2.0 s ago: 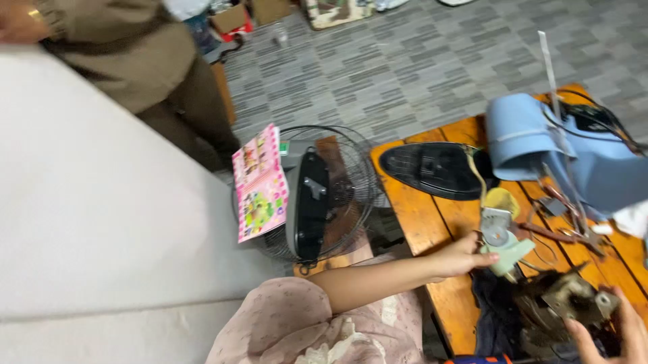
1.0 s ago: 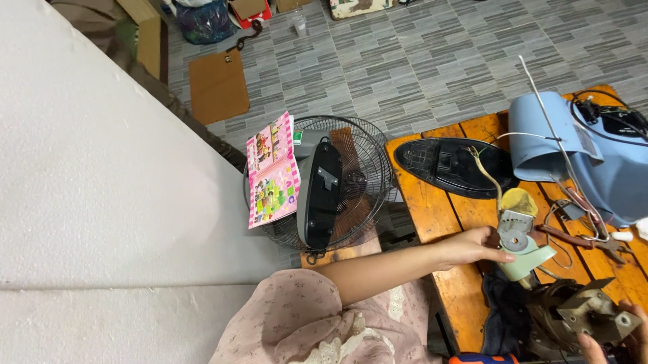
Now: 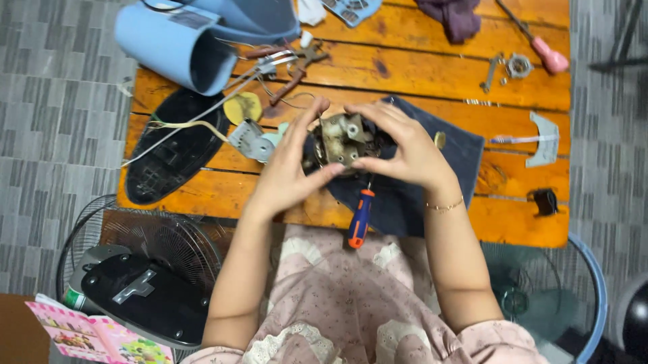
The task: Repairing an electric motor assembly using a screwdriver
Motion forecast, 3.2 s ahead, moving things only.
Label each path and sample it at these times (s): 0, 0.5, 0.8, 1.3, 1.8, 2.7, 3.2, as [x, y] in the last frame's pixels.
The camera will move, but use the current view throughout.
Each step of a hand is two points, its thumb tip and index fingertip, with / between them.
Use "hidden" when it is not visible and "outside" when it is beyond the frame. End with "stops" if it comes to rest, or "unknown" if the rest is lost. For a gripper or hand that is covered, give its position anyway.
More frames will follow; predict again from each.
metal fan motor assembly with pale green bracket: [336, 143] [343, 144] [354, 150] [354, 150] [348, 151] stops
orange and blue screwdriver: [366, 200] [366, 200] [366, 193] [601, 163] [574, 137] [572, 132] [568, 132]
left hand: [344, 171]/[318, 99] [336, 164]/[316, 101] [355, 177]/[335, 109] [350, 171]/[325, 113] [346, 174]/[318, 117] [347, 176]/[318, 118] [348, 178]/[316, 122]
right hand: [349, 166]/[350, 108] [382, 229]/[369, 210] [365, 225]/[351, 217] [620, 182]/outside [585, 142]/[625, 139] [583, 134]/[623, 130] [578, 134]/[616, 132]

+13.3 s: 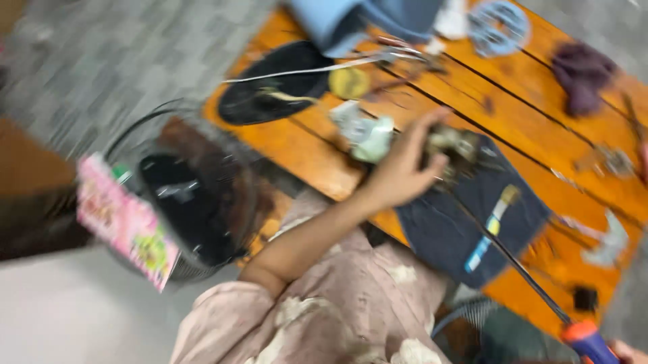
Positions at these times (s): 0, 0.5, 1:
metal fan motor assembly with pale green bracket: [440, 152] [474, 152] [456, 131]
orange and blue screwdriver: hidden [592, 314] [580, 264]
left hand: [442, 156]/[445, 115] [476, 154]/[482, 106] [460, 123]/[450, 72]

